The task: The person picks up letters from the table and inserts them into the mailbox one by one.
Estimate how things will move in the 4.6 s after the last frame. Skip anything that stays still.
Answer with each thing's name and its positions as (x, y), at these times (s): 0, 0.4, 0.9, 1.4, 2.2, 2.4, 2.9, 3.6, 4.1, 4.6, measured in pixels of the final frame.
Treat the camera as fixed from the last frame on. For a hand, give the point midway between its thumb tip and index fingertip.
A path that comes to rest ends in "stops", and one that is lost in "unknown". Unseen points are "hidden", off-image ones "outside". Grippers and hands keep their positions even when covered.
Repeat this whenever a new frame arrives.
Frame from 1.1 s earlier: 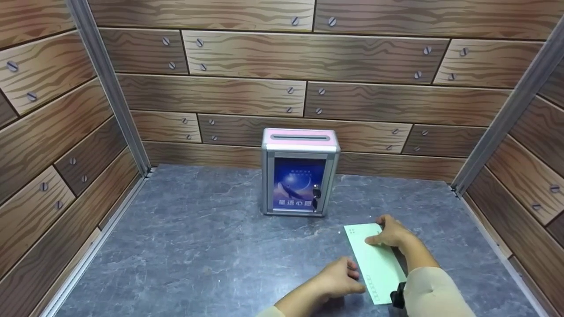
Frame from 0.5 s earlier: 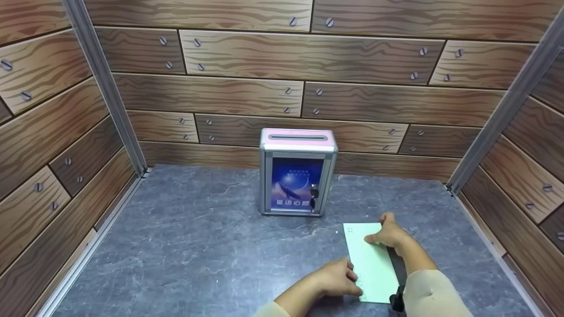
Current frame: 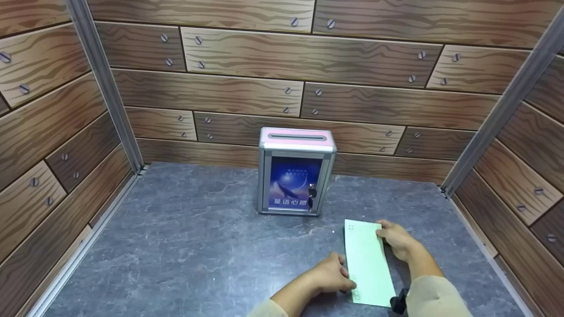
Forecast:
light green envelope: (368, 262) (368, 260) (365, 259) (360, 252) (347, 234) (344, 231) (332, 225) (317, 224) (311, 213) (307, 201)
left hand: (357, 276) (359, 281) (355, 278) (349, 270) (333, 252) (330, 249) (318, 229) (308, 203) (301, 192) (297, 182)
right hand: (377, 230) (377, 229) (374, 229) (375, 223) (370, 203) (368, 200) (357, 195) (342, 193) (339, 194) (337, 184)

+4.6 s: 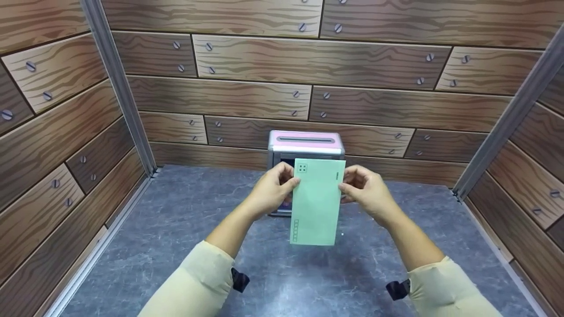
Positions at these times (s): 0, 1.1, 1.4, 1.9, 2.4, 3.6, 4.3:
light green envelope: (316, 203) (317, 156) (320, 142) (320, 118) (313, 115) (307, 127) (306, 130)
left hand: (306, 184) (304, 146) (305, 133) (307, 113) (300, 113) (293, 129) (294, 131)
right hand: (345, 187) (351, 147) (354, 132) (356, 113) (347, 113) (335, 130) (333, 130)

